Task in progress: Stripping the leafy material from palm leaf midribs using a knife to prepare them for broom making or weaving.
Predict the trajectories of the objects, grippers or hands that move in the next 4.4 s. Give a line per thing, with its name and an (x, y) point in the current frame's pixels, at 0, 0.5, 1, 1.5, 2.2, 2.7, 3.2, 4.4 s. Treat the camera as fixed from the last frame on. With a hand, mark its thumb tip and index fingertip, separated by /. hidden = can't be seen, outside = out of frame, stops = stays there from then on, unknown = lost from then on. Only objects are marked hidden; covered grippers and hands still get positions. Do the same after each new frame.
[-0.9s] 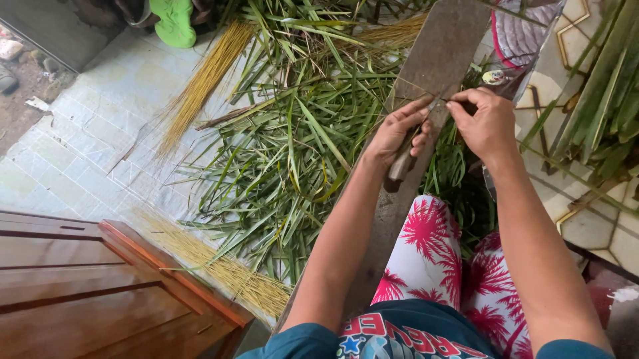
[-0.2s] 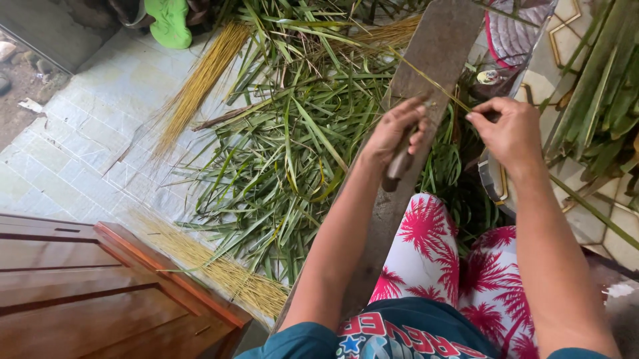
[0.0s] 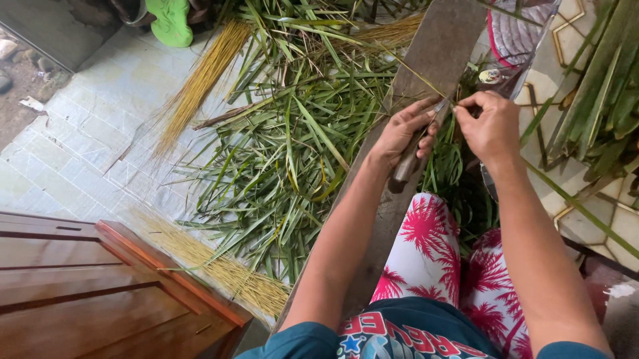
wooden-handled knife: (415, 145) (404, 136) (379, 125) (361, 120) (410, 133) (388, 127) (370, 121) (400, 126)
single palm leaf midrib with green strip: (461, 110) (460, 114) (469, 123) (499, 120) (505, 138) (473, 130) (473, 135) (477, 122)
left hand: (430, 114)/(439, 97) (414, 105)/(418, 92) (383, 94)/(388, 80) (359, 84)/(362, 71) (419, 108)/(427, 96) (392, 98)/(397, 89) (371, 93)/(373, 85) (407, 98)/(416, 85)
right hand: (460, 111)/(463, 107) (453, 118)/(454, 113) (471, 130)/(472, 127) (501, 125)/(507, 121) (446, 108)/(450, 103) (449, 123)/(453, 119) (458, 135)/(462, 130) (474, 128)/(477, 120)

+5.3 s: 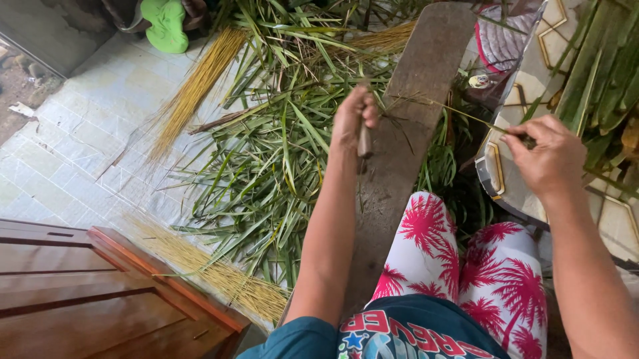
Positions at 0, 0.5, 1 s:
wooden-handled knife: (363, 122) (424, 142) (407, 137)
single palm leaf midrib with green strip: (507, 133) (489, 121) (487, 130)
left hand: (363, 86)/(366, 94) (437, 118)/(449, 104) (417, 106)/(426, 94)
right hand: (511, 136)/(514, 129) (488, 122)/(488, 117) (491, 128)/(489, 126)

